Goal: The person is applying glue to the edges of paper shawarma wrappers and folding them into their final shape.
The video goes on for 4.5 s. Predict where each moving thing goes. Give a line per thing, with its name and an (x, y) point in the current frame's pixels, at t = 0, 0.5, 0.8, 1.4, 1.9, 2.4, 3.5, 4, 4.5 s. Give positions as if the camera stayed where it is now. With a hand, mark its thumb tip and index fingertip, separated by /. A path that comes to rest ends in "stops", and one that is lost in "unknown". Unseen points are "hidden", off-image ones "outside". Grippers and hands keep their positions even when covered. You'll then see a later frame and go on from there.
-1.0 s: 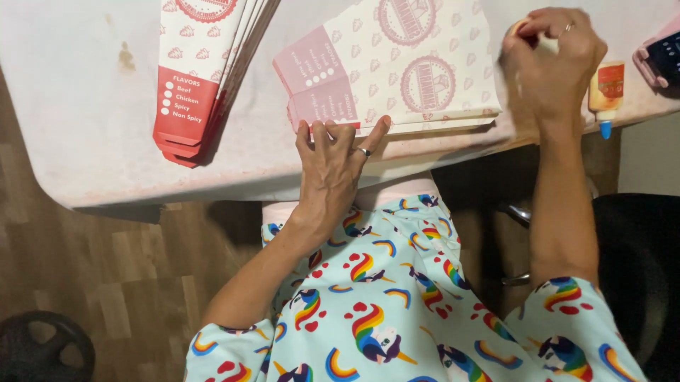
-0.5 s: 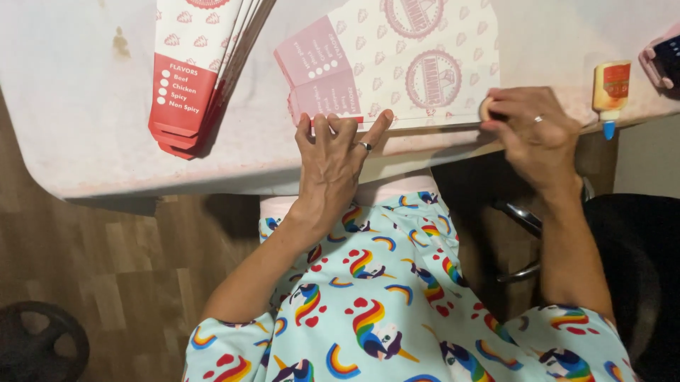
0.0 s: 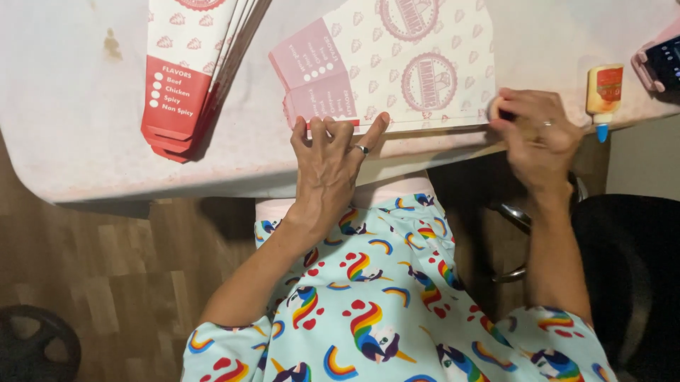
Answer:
small round orange cap: (500, 109) (384, 123) (344, 122) (386, 126) hidden hidden (255, 118) stops
red and white paper shawarma wrapper: (390, 66) (381, 65) (379, 67) (384, 62) (386, 64) (383, 62) (378, 37) (377, 51) (386, 74)
left hand: (348, 151)/(385, 118) (343, 140)/(339, 122) (334, 144)/(344, 119) (390, 135)/(379, 118) (322, 130)/(312, 115) (266, 116)/(256, 102) (378, 142)/(367, 108) stops
right hand: (481, 118)/(492, 104) (374, 136)/(377, 108) (335, 137)/(337, 101) (391, 128)/(393, 121) (388, 127)/(391, 118) (389, 126)/(390, 118) (384, 92)/(393, 92) outside (371, 103)/(378, 104)

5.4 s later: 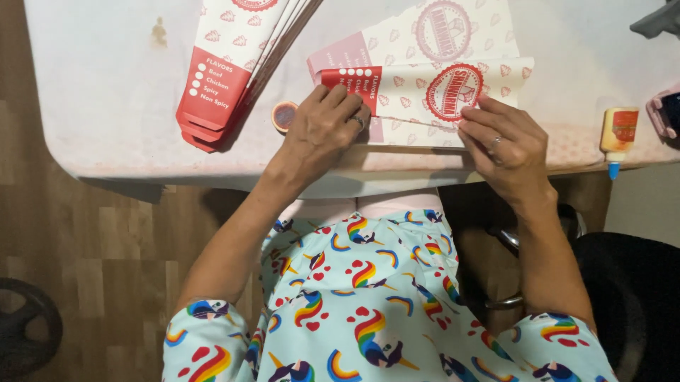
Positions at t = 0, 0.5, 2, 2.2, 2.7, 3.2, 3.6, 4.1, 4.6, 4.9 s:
red and white paper shawarma wrapper: (425, 92) (427, 92) (424, 94) (423, 94) (422, 93) (441, 89) (412, 92) (426, 89) (412, 89) (422, 93)
left hand: (365, 110)/(358, 118) (364, 117)/(354, 121) (361, 116)/(369, 138) (382, 118)/(380, 128) (394, 132)/(414, 113) (411, 142)/(418, 127) (399, 150)/(417, 133) (398, 154)/(423, 143) (387, 143)/(422, 115) (390, 148)/(422, 124)
right hand: (458, 126)/(460, 127) (469, 127)/(470, 129) (475, 128)/(468, 129) (478, 125)/(466, 129) (494, 144)/(456, 126) (301, 131)/(295, 115) (403, 90)/(379, 76) (340, 85)/(321, 80) (440, 75)/(408, 62) (392, 88)/(356, 79)

